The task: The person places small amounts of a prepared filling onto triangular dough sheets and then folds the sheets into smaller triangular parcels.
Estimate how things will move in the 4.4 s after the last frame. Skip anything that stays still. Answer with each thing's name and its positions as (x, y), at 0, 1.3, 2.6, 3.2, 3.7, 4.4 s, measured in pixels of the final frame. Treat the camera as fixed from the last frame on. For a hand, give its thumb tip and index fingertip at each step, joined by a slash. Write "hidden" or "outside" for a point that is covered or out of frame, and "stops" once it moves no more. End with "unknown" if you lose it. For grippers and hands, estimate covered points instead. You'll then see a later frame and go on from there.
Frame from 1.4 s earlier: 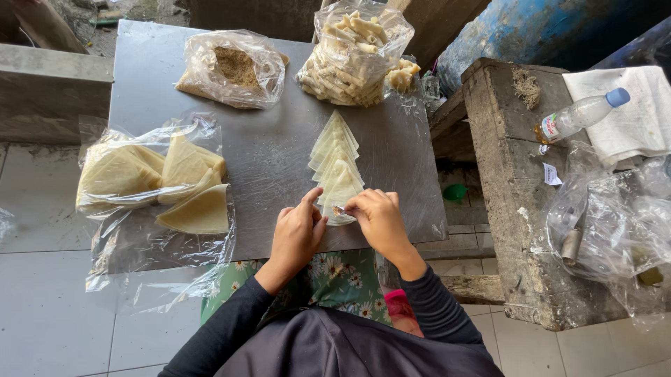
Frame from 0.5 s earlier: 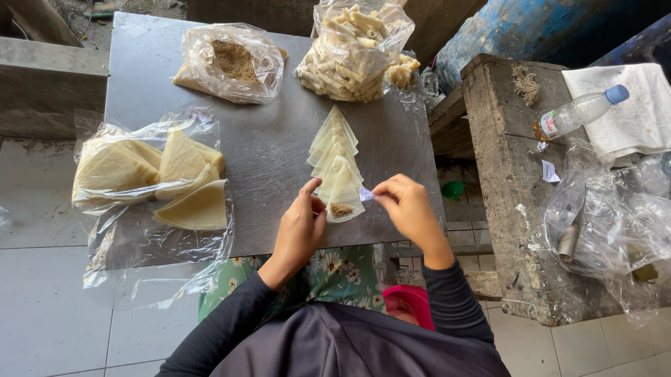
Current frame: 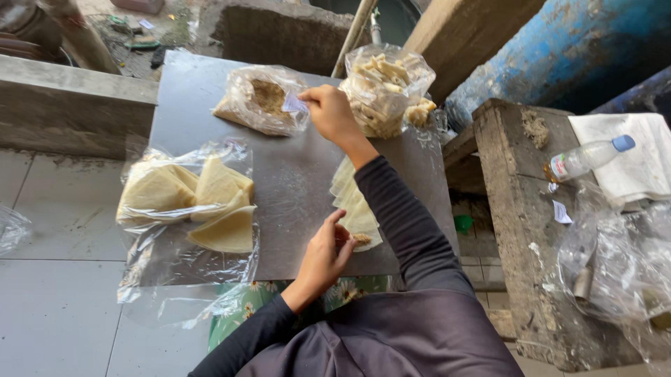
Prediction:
small white paper scoop: (294, 103) (267, 101) stops
triangular dough sheet: (360, 227) (366, 224) (366, 224) (365, 223) (361, 217) (360, 213)
left hand: (353, 240)/(343, 210) (356, 240)/(357, 209) (359, 244)/(362, 208) (356, 236)/(361, 216) (358, 228)/(360, 198) (358, 224)/(350, 201)
right hand: (307, 102)/(300, 95) (376, 236)/(383, 233) (372, 243)/(365, 232) (364, 243)/(364, 234) (363, 230)/(370, 219) (363, 224)/(370, 222)

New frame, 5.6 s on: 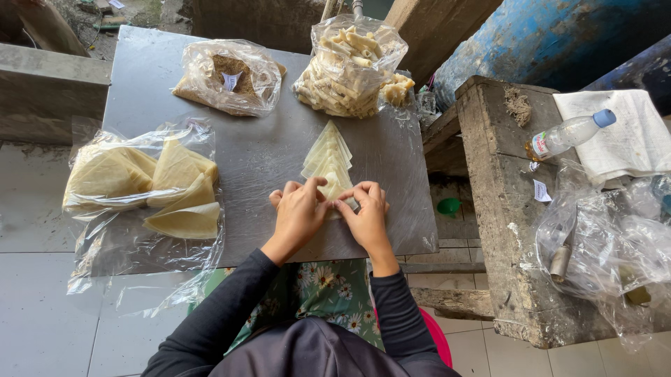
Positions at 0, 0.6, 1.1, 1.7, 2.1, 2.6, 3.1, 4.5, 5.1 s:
triangular dough sheet: hidden hidden (334, 196) (334, 196) (334, 196) (334, 196) (334, 196) (363, 178) (346, 148)
clear plastic bag of rolled pastries: (348, 69) (348, 69) (348, 69) (348, 69) (346, 69) (345, 62) (347, 50) (338, 61) (338, 61)
left hand: (329, 203)/(323, 184) (330, 207)/(316, 171) (322, 214)/(306, 181) (321, 209)/(310, 177) (317, 22)/(286, 14) (328, 10)/outside (317, 27)/(289, 0) (307, 201)/(308, 182) (295, 212)/(289, 189)
right hand: (336, 203)/(340, 200) (335, 196)/(344, 186) (334, 185)/(341, 172) (386, 35)/(386, 33) (391, 46)/(407, 34) (398, 34)/(415, 15) (393, 51)/(410, 34) (375, 162)/(373, 164) (341, 128)/(336, 123)

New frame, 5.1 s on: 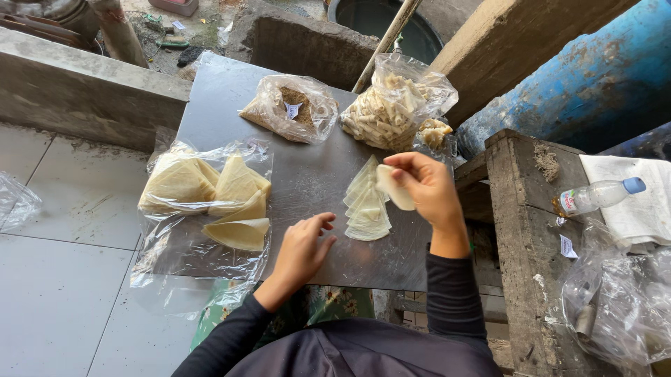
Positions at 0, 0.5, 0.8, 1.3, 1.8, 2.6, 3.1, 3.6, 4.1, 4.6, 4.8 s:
small white paper scoop: (292, 109) (292, 109) (292, 109) (289, 111) (299, 113) (294, 110) (318, 118) (316, 227) (322, 227) (301, 110) (290, 107)
triangular dough sheet: (394, 186) (309, 211) (309, 223) stops
left hand: (334, 239)/(332, 217) (293, 238)/(290, 219) (294, 237)/(288, 215) (297, 241)/(290, 218) (298, 240)/(292, 218) (299, 242)/(293, 220) (296, 241)/(288, 218) (294, 237)/(286, 214) (292, 235)/(288, 213) (286, 235)/(287, 211) (288, 235)/(283, 208)
right hand: (393, 168)/(388, 162) (305, 223)/(306, 215) (340, 168)/(337, 162) (285, 117)/(292, 110) (296, 119)/(306, 113) (295, 112)/(298, 110) (322, 123)/(323, 122) (325, 227)/(321, 225) (333, 231)/(333, 232) (313, 103)/(308, 99) (299, 102)/(299, 100)

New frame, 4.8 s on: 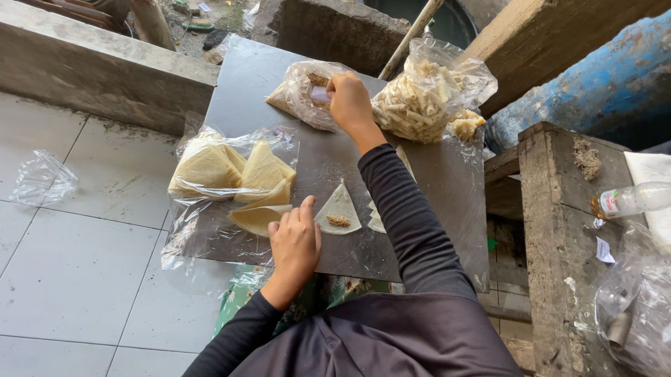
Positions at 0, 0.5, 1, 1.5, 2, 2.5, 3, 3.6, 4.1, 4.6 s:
left hand: (315, 224)/(311, 198) (328, 219)/(328, 196) (333, 223)/(333, 198) (332, 224)/(335, 200) (331, 228)/(337, 212) (334, 235)/(337, 219) (333, 223)/(337, 199) (338, 221)/(329, 202) (339, 218)/(334, 203) (333, 215)/(334, 200)
right hand: (329, 89)/(329, 87) (361, 216)/(366, 203) (349, 227)/(353, 224) (343, 229)/(342, 221) (340, 239)/(339, 224) (346, 234)/(342, 229) (342, 227)/(350, 218) (344, 224)/(349, 219) (346, 220)/(350, 216) (345, 218)/(347, 215)

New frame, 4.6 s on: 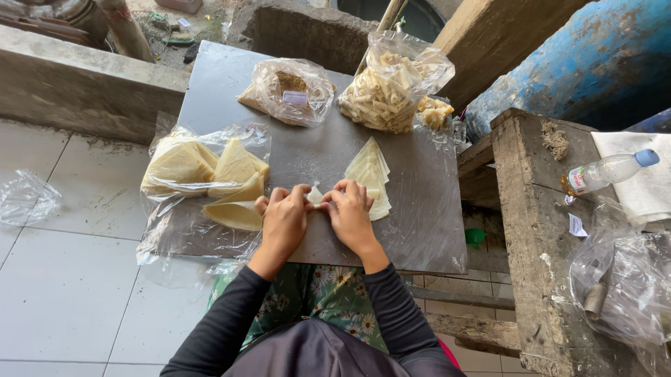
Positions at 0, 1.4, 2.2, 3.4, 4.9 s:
triangular dough sheet: (316, 199) (318, 184) hidden hidden hidden
triangular dough sheet: (377, 202) (377, 202) (364, 200) (319, 212) (319, 212)
left hand: (308, 203)/(309, 189) (305, 172)/(287, 141) (352, 214)/(348, 183) (302, 219)/(304, 192) (308, 218)/(307, 195)
right hand: (321, 206)/(323, 203) (319, 188)/(319, 180) (369, 193)/(360, 197) (299, 108)/(301, 91) (297, 109)/(301, 105)

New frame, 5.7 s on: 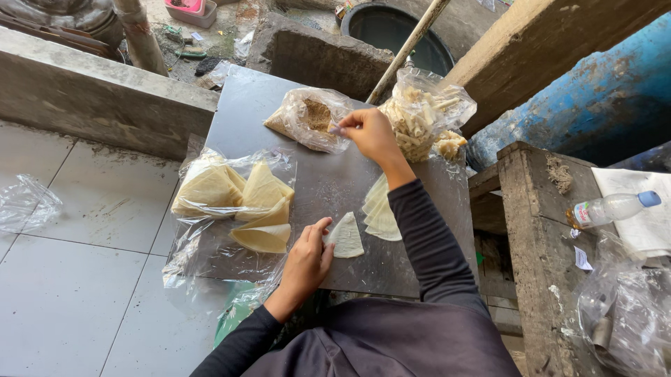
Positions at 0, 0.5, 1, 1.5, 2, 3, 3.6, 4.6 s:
small white paper scoop: (338, 130) (352, 239) (361, 223) (371, 206) (318, 104) (323, 122) stops
left hand: (331, 245)/(327, 218) (329, 247)/(321, 219) (327, 245)/(320, 218) (329, 248)/(321, 221) (330, 245)/(326, 223) (343, 248)/(339, 223) (342, 250)/(339, 220) (340, 252)/(344, 237)
right hand: (340, 131)/(340, 127) (356, 238)/(353, 237) (353, 245)/(355, 249) (376, 211)/(379, 207) (325, 109)/(320, 98) (360, 249)/(365, 245) (350, 250)/(350, 241) (351, 255)/(345, 246)

